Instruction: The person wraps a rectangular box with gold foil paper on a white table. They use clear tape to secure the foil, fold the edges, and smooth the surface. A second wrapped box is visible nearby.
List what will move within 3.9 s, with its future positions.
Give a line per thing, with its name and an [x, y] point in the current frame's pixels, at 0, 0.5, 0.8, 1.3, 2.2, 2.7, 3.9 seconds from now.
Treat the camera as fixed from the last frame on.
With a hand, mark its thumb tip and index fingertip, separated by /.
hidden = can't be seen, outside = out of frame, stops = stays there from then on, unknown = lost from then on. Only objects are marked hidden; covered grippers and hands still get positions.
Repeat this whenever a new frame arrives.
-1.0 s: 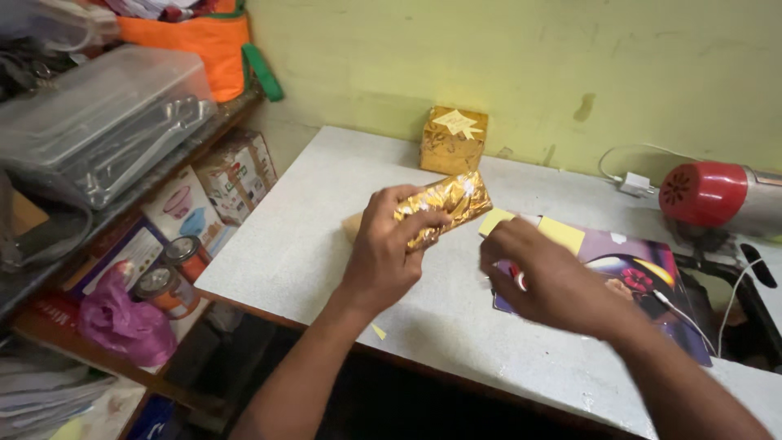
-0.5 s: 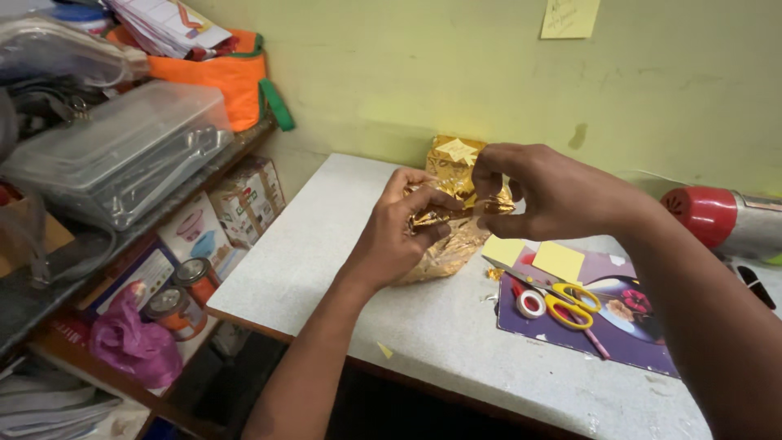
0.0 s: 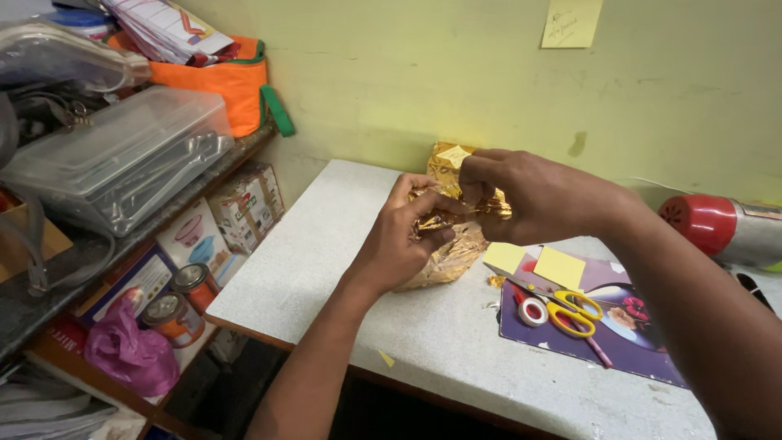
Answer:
right hand: [483, 229]/[472, 197] [484, 209]/[477, 202] [477, 187]/[467, 192] [481, 210]/[477, 199] [469, 230]/[473, 200] [473, 212]/[473, 195] [463, 201]/[458, 184]

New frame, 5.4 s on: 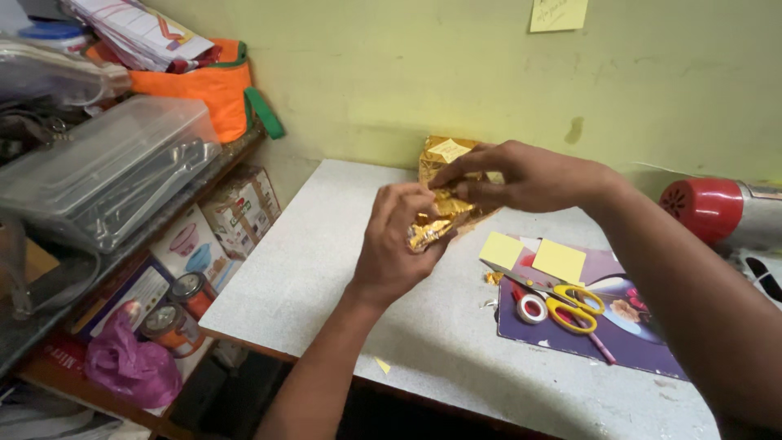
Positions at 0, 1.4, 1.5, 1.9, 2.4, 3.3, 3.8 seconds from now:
long gold foil-wrapped box: [450, 218] [437, 254] [437, 255] [437, 257] [444, 258] [392, 220] [365, 245]
left hand: [450, 234]/[433, 205] [447, 219]/[426, 178] [447, 218]/[428, 182] [449, 225]/[431, 200] [445, 230]/[436, 201] [396, 203]/[381, 195] [413, 281]/[416, 274]
right hand: [464, 191]/[439, 182] [454, 194]/[446, 180] [457, 191]/[446, 174] [453, 191]/[444, 175] [450, 199]/[453, 191] [467, 255]/[466, 240] [441, 378]/[442, 319]

